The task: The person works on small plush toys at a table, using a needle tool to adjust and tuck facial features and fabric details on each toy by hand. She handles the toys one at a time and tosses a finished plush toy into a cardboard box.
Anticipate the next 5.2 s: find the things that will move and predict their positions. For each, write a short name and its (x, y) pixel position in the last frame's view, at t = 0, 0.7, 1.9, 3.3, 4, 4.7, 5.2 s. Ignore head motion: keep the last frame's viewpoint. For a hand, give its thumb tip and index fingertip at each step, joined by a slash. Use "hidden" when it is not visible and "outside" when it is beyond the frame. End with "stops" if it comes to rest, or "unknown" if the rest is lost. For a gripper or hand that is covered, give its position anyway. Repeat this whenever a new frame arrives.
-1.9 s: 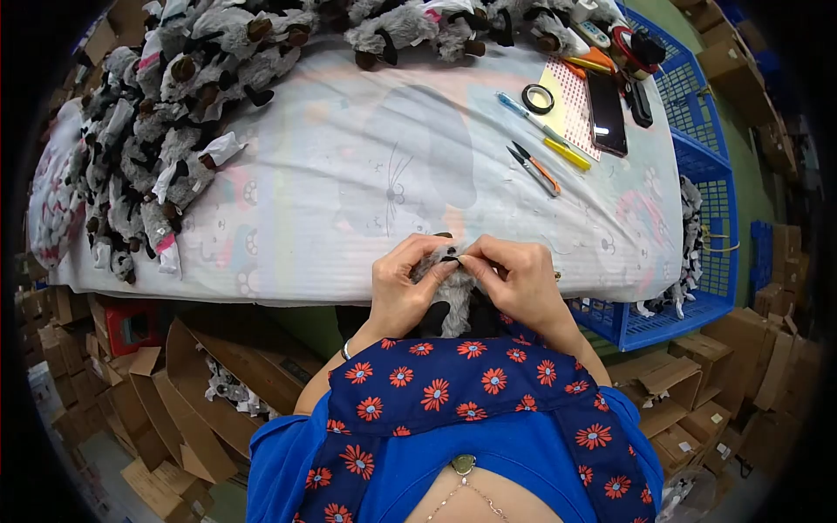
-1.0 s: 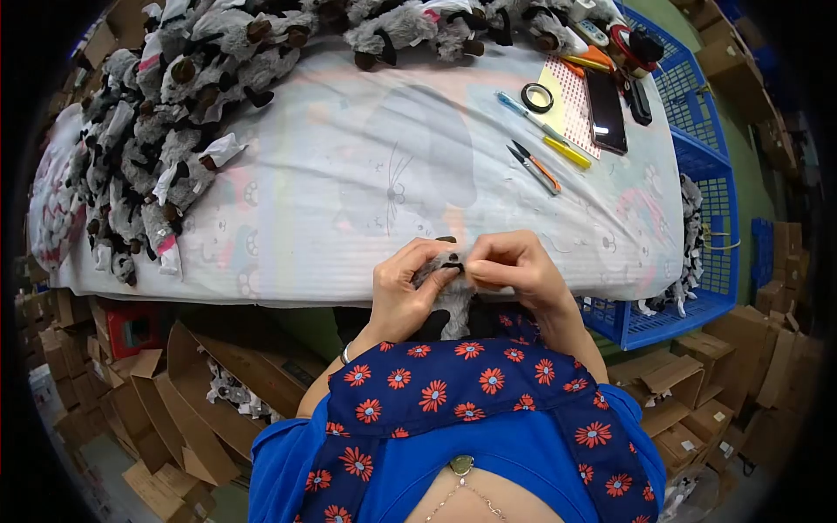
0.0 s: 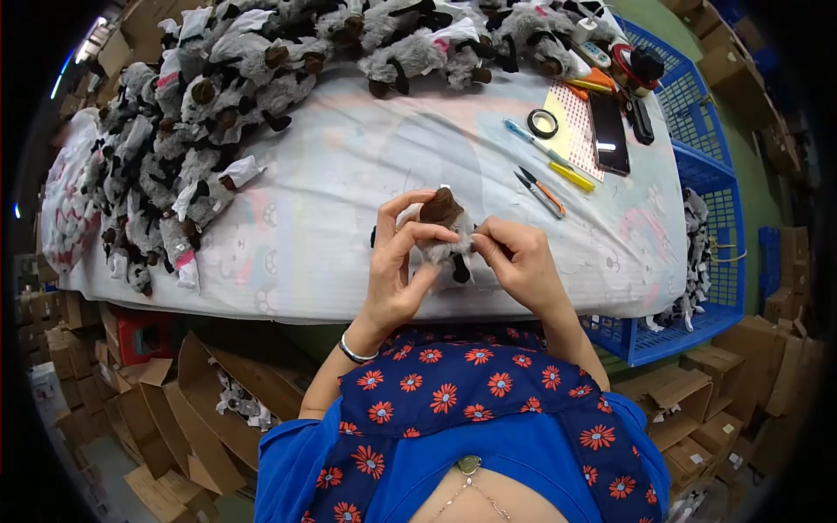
grey plush toy with brown hat: (438, 246) (443, 233) (453, 259) (427, 202) (444, 211) (430, 204) (439, 210)
thin metal needle tool: (476, 237) (491, 234) (475, 245) (481, 259) (478, 274) (482, 258) (478, 272)
left hand: (443, 258)/(448, 231) (463, 241)/(449, 187) (459, 252)/(454, 222) (447, 271)/(459, 246) (450, 275)/(455, 253) (452, 277)/(463, 255) (450, 282)/(443, 250)
right hand: (475, 242)/(478, 253) (496, 236)/(502, 240) (487, 246)/(497, 253) (488, 260)/(498, 267) (477, 275)/(491, 281) (488, 261)/(497, 270) (479, 271)/(490, 278)

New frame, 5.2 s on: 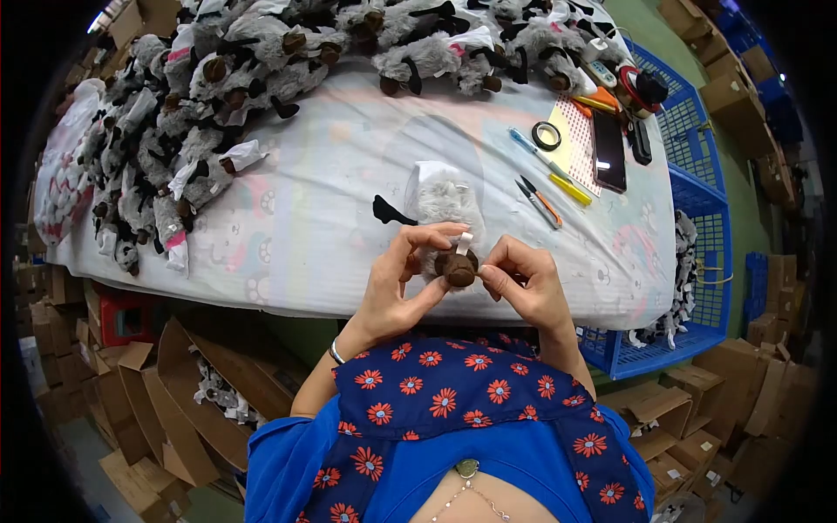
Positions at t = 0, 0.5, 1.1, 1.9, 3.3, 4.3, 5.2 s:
grey plush toy with brown hat: (447, 209) (440, 203) (460, 218) (476, 250) (435, 272) (450, 231) (429, 199)
left hand: (451, 281)/(449, 248) (448, 269)/(460, 258) (451, 271)/(458, 261) (481, 269)/(476, 236) (433, 248)/(428, 241) (442, 256)/(456, 243) (416, 252)/(418, 240)
right hand: (480, 273)/(491, 280) (479, 273)/(488, 281) (472, 276)/(475, 262) (512, 228)/(512, 234) (519, 231)/(516, 239) (526, 226)/(527, 220) (439, 296)/(436, 290)

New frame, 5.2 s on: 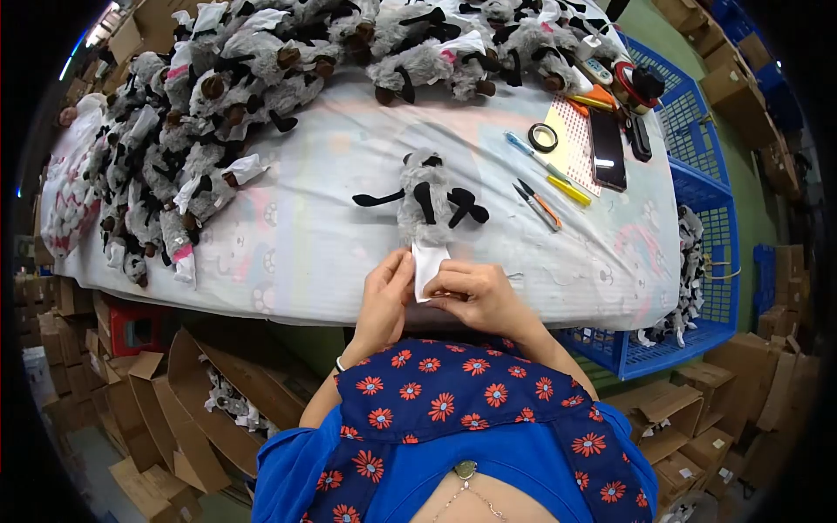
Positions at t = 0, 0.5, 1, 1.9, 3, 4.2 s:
grey plush toy with brown hat: (425, 207) (418, 197) (434, 197) (456, 225) (717, 233) hidden
grey plush toy with brown hat: (211, 195) (211, 195) (211, 195) (211, 195) (211, 195) (466, 225)
thin metal needle tool: hidden hidden (485, 239) hidden (668, 271) hidden
left hand: (414, 259)/(416, 247) (424, 239)/(437, 230) (429, 239)/(433, 222) (463, 251)/(462, 232) (242, 207)/(241, 201) (437, 243)/(434, 224)
right hand: (438, 302)/(434, 296) (460, 272)/(456, 280) (464, 249)/(466, 243) (483, 237)/(479, 250) (706, 262)/(706, 253) (452, 281)/(456, 277)

